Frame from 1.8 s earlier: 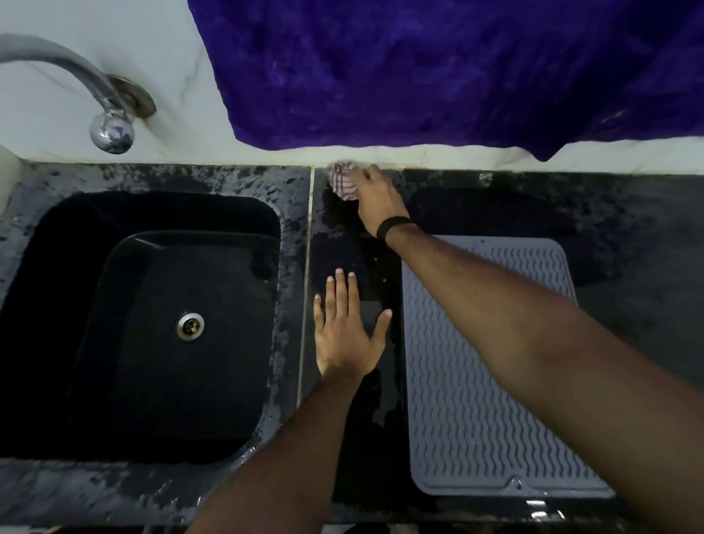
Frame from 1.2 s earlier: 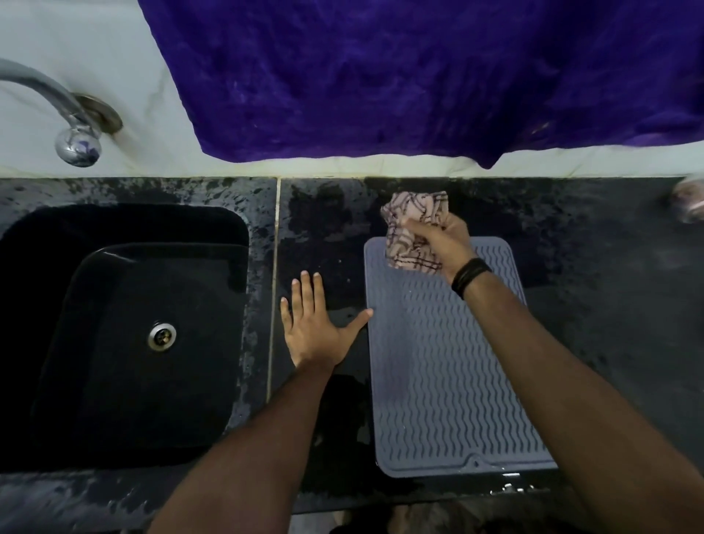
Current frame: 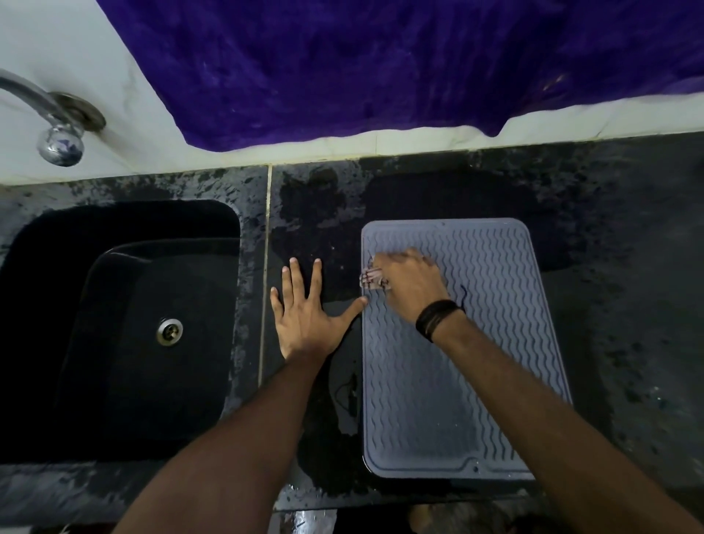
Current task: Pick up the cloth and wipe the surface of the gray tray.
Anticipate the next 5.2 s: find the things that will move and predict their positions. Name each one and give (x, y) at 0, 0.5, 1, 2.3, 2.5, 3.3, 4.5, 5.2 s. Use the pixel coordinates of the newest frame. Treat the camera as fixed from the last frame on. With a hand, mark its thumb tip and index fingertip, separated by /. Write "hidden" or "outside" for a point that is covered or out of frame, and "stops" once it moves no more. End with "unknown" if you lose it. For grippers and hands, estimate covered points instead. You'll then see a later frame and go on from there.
pink checkered cloth: (381, 277) (396, 243) (396, 239) (378, 241) (378, 236) (384, 281) (383, 332) (388, 388)
left hand: (361, 297)/(311, 257) (363, 297)/(311, 258) (363, 297)/(314, 258) (364, 294)/(358, 260) stops
right hand: (392, 285)/(379, 257) (404, 270)/(394, 232) (396, 265)/(399, 214) (390, 252)/(380, 226) (390, 245)/(381, 221) (394, 282)/(385, 259) (391, 349)/(384, 310) (402, 406)/(391, 364)

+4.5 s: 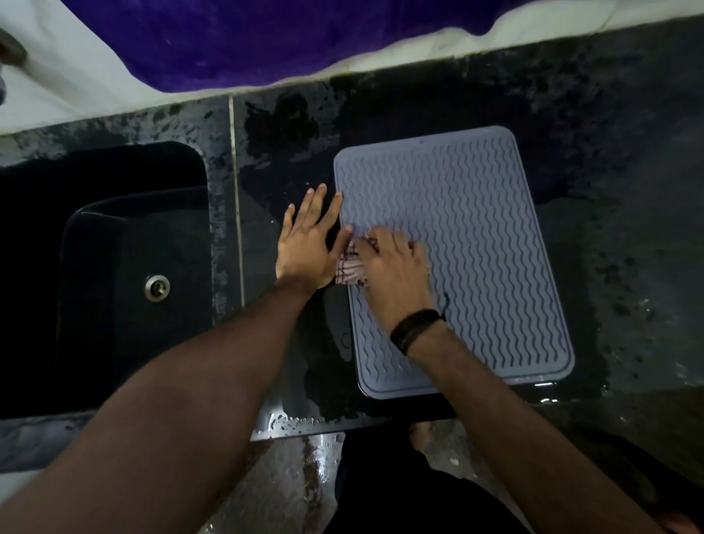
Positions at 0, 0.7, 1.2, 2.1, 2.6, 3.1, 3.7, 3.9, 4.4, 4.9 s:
pink checkered cloth: (361, 264) (368, 318) (391, 385) (395, 355) (415, 389) (386, 348) (378, 291) (401, 348) (384, 327) (406, 373)
right hand: (372, 282)/(362, 243) (385, 336)/(372, 296) (409, 396)/(384, 364) (417, 366)/(391, 332) (432, 394)/(408, 367) (397, 358)/(383, 328) (391, 306)/(377, 271) (417, 360)/(401, 329) (396, 344)/(382, 308) (431, 389)/(403, 352)

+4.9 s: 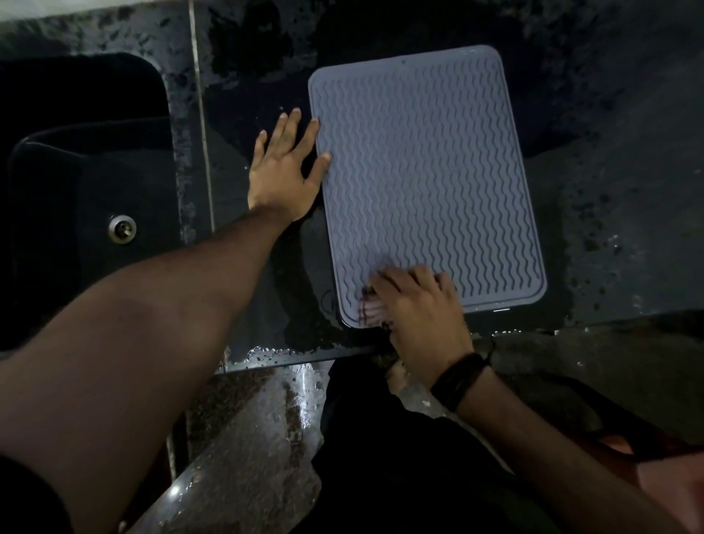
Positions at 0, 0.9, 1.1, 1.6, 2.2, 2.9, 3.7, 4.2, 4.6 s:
pink checkered cloth: (382, 303) (375, 252) (394, 306) (337, 251) (336, 260) (348, 256) (339, 248) (367, 334) (353, 250)
right hand: (406, 317)/(379, 284) (393, 268)/(374, 235) (420, 317)/(391, 287) (349, 266)/(338, 231) (345, 275)/(338, 239) (363, 263)/(353, 231) (352, 265)/(340, 229) (384, 348)/(360, 317) (368, 267)/(357, 229)

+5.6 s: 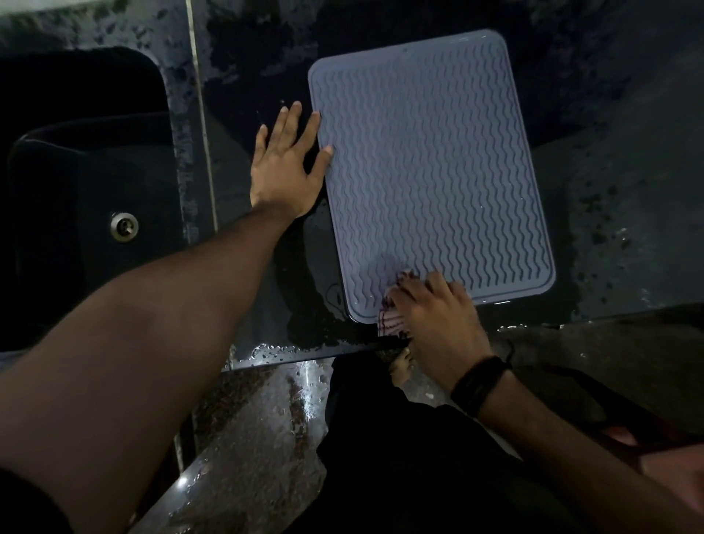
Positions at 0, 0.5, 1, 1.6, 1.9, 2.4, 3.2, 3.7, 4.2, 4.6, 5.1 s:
pink checkered cloth: (398, 310) (371, 316) (361, 281) (358, 210) (377, 263) (359, 248) (356, 195) (351, 173) (365, 222) (330, 131) (336, 121)
right hand: (421, 326)/(394, 292) (386, 325)/(365, 299) (368, 292)/(358, 261) (372, 229)/(362, 198) (387, 276)/(375, 245) (370, 274)/(360, 233) (363, 207)/(357, 177) (363, 180)/(352, 155) (369, 228)/(358, 202) (340, 128)/(332, 110) (347, 115)/(339, 99)

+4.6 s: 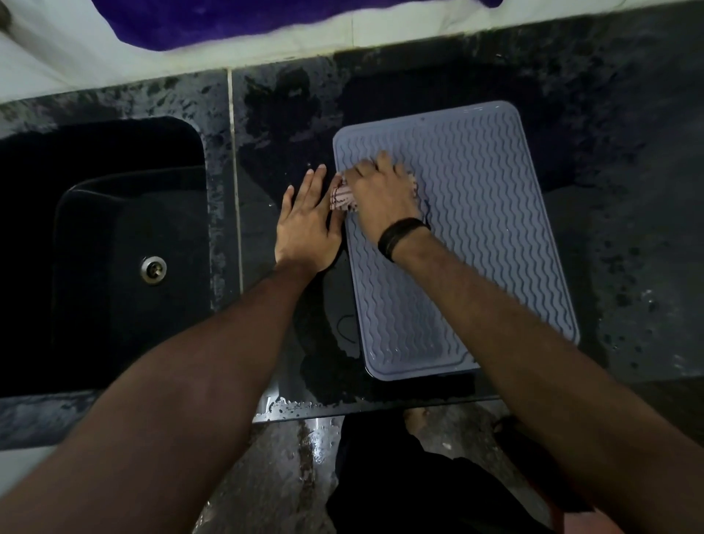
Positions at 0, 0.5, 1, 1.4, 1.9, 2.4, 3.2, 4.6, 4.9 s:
pink checkered cloth: (353, 193) (359, 185) (358, 197) (341, 151) (411, 135) (368, 152) (350, 155) (379, 189) (366, 154)
left hand: (336, 207)/(333, 173) (346, 208)/(334, 176) stops
right hand: (362, 191)/(355, 173) (370, 181)/(362, 166) (363, 190)/(363, 182) (351, 150)/(341, 134) (413, 145)/(418, 122) (379, 162)/(371, 134) (363, 148)/(353, 137) (387, 189)/(385, 175) (377, 156)/(370, 138)

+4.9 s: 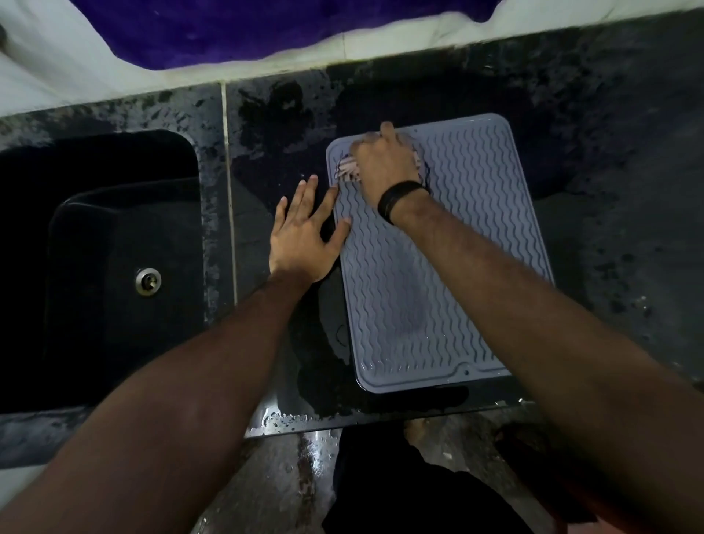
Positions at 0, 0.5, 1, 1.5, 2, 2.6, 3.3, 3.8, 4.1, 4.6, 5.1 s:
pink checkered cloth: (359, 165) (375, 224) (380, 250) (370, 248) (389, 309) (404, 356) (407, 379) (376, 351) (397, 391) (386, 389) (400, 336)
left hand: (344, 219)/(330, 186) (342, 219)/(328, 185) (343, 219)/(328, 184) (348, 222)/(328, 185) (353, 225)/(329, 186) (355, 225)/(330, 186) (359, 231)/(329, 184) stops
right hand: (369, 167)/(363, 149) (387, 223)/(380, 208) (386, 254)/(381, 231) (376, 257)/(376, 229) (395, 327)/(390, 292) (423, 364)/(402, 339) (426, 390)/(405, 366) (387, 362)/(375, 333) (414, 408)/(393, 381) (403, 398)/(381, 375) (411, 347)/(399, 321)

